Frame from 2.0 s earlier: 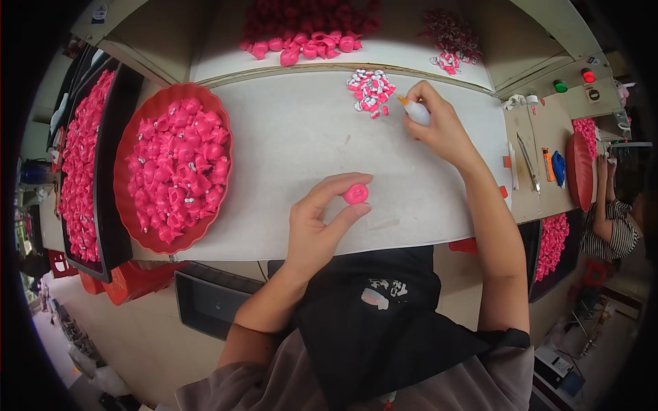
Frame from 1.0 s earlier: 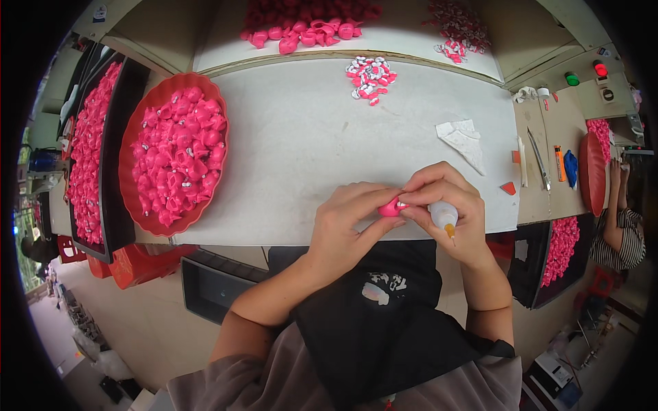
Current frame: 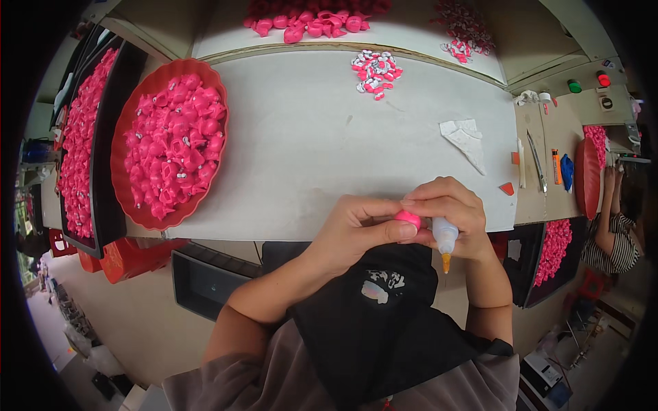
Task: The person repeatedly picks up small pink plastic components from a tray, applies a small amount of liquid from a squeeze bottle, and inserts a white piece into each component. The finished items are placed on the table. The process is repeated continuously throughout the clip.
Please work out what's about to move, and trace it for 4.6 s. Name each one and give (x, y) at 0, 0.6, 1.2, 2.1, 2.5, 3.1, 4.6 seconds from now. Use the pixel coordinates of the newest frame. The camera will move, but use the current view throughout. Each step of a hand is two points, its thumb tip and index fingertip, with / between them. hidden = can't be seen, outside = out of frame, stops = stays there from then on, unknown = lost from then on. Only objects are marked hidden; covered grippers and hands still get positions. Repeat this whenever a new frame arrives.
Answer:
glue squeeze bottle with orange nozzle: (445, 233) (442, 242) (449, 203) (472, 188) (486, 250) (452, 260) (403, 104)
pink plastic component: (408, 219) (405, 226) (185, 133) hidden hidden hidden hidden
pink plastic component: hidden hidden hidden (378, 115) (385, 195) (388, 201) (346, 173)
left hand: (411, 227)/(422, 215) (409, 231)/(417, 231) (207, 144)/(189, 103) (385, 118)/(382, 93) (388, 213)/(396, 184) (392, 216)/(400, 188) (353, 190)/(356, 160)
right hand: (402, 238)/(407, 208) (398, 248)/(403, 216) (404, 210)/(425, 157) (458, 202)/(469, 170) (460, 274)/(499, 241) (418, 273)/(462, 255) (392, 105)/(389, 93)

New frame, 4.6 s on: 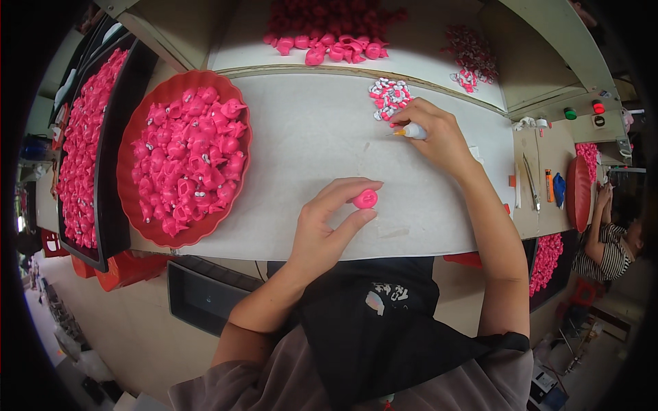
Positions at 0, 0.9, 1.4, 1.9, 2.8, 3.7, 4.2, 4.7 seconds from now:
glue squeeze bottle with orange nozzle: (414, 130) (467, 208) (469, 243) (453, 248) (450, 264) (411, 254) (465, 202) (486, 217)
pink plastic component: (365, 198) (393, 209) (415, 225) (419, 236) (415, 248) (370, 236) hidden hidden
small white and pink insert: hidden (430, 197) (429, 227) (421, 228) hidden hidden hidden hidden
left hand: (371, 214)/(375, 186) (398, 225)/(404, 201) (419, 238)/(423, 214) (424, 246)/(432, 229) (416, 253)/(427, 241) (369, 240)/(384, 230) (183, 120)/(174, 90) (382, 36)/(373, 26)
right hand: (403, 131)/(401, 120) (430, 206)/(431, 194) (427, 237)/(435, 224) (416, 249)/(426, 227) (411, 259)/(415, 237) (369, 245)/(370, 228) (431, 198)/(445, 163) (460, 210)/(472, 186)

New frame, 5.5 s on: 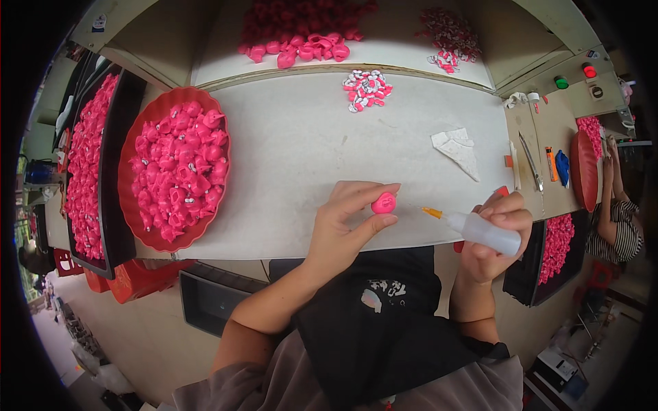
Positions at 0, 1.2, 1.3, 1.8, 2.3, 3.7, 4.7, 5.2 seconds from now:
glue squeeze bottle with orange nozzle: (485, 233) (448, 257) (446, 259) (447, 121) (398, 98) (441, 233) (431, 264) (416, 230)
pink plastic component: (383, 203) (387, 210) (387, 211) (346, 186) (347, 191) (400, 227) (393, 246) (376, 220)
right hand: (463, 248)/(495, 220) (416, 274)/(455, 249) (414, 275)/(453, 250) (428, 126)/(429, 107) (386, 104)/(383, 95) (403, 239)/(403, 214) (399, 261)/(390, 236) (376, 232)/(373, 207)

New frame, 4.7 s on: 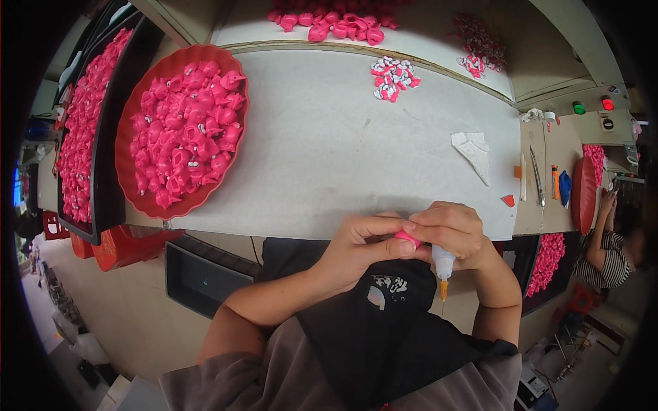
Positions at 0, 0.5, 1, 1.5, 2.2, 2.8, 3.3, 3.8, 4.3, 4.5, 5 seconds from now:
glue squeeze bottle with orange nozzle: (443, 260) (434, 224) (415, 244) (420, 240) (418, 244) (419, 254) (420, 252) (466, 183) (507, 189) (502, 187) (487, 181)
pink plastic component: (407, 237) (394, 209) (372, 219) (377, 222) (379, 220) (380, 226) (382, 224) hidden hidden hidden hidden
small pile of white and pink inserts: (394, 78) (394, 78) (394, 78) (394, 78) (394, 78) (394, 78) (394, 78) (394, 78) (400, 78) (418, 84) (407, 78)
white folded tissue: (472, 152) (472, 152) (472, 152) (472, 152) (472, 152) (472, 152) (472, 152) (475, 143) (507, 149) stops
left hand: (407, 246)/(422, 235) (397, 223)/(401, 209) (378, 229)/(388, 214) (382, 240)/(387, 213) (385, 235)/(382, 208) (387, 234)/(382, 225) (391, 233)/(383, 224) (172, 134)/(156, 115) (406, 99)/(407, 73) (425, 101)/(426, 81) outside
right hand: (409, 253)/(407, 226) (391, 221)/(395, 194) (376, 230)/(375, 209) (377, 230)/(378, 211) (379, 227)/(386, 207) (385, 238)/(386, 218) (381, 233)/(386, 215) (451, 181)/(454, 153) (493, 181)/(502, 161) (487, 181)/(497, 160) (476, 192)/(486, 167)

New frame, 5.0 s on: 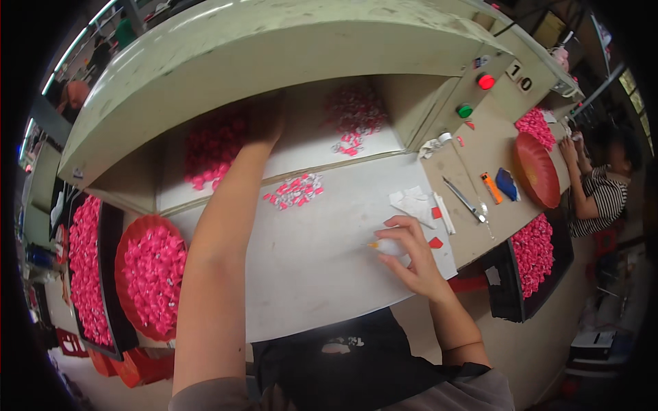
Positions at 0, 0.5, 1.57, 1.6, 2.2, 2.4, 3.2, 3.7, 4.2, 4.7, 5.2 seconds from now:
glue squeeze bottle with orange nozzle: (391, 247) (404, 267) (363, 333) (363, 333) (364, 333) (363, 334) (343, 177) (347, 281) (346, 307) (349, 310) (357, 323)
pink plastic component: hidden (294, 266) (314, 301) (315, 300) (317, 303) (318, 302) (283, 284) (304, 292) (311, 303) (318, 307) (324, 317)
left hand: (278, 102)/(284, 88) (293, 268)/(299, 252) (320, 311)/(318, 292) (320, 311)/(318, 292) (326, 312)/(322, 294) (324, 310)/(322, 295) (291, 296)/(288, 276) (314, 304)/(307, 285) (320, 313)/(320, 295) (319, 313)/(329, 298) (325, 320)/(331, 314)
right hand: (386, 259)/(382, 236) (399, 277)/(411, 249) (341, 352)/(368, 327) (341, 352)/(367, 328) (342, 354)/(370, 325) (342, 355)/(368, 327) (329, 189)/(338, 176) (317, 291)/(313, 283) (319, 314)/(311, 300) (322, 314)/(313, 298) (332, 325)/(320, 311)

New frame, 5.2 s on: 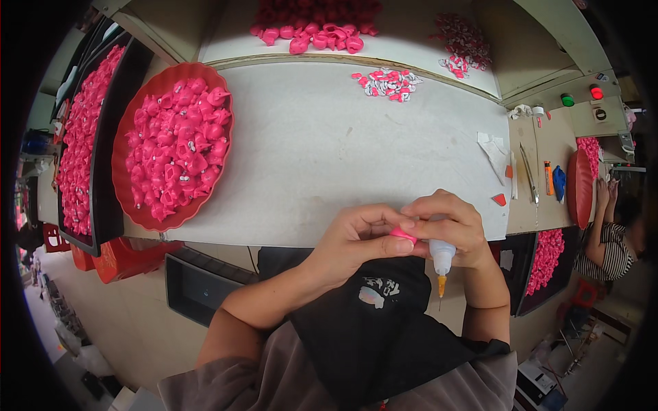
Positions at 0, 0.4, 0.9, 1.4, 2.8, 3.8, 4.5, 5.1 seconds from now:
glue squeeze bottle with orange nozzle: (442, 253) (442, 261) (440, 262) (435, 259) (441, 227) (480, 204) (460, 275) (456, 277)
pink plastic component: hidden hidden hidden hidden hidden (402, 106) (391, 213) (397, 216)
left hand: (406, 240)/(413, 234) (406, 245)/(409, 241) (405, 246)/(409, 242) (401, 239)/(406, 234) (199, 145)/(187, 110) (401, 85)/(416, 90) (396, 231)/(402, 201) (400, 231)/(409, 207)
right hand: (403, 249)/(405, 227) (405, 251)/(406, 234) (404, 253)/(404, 234) (399, 249)/(400, 229) (410, 211)/(425, 197) (473, 213)/(482, 185) (422, 291)/(472, 270) (420, 292)/(467, 272)

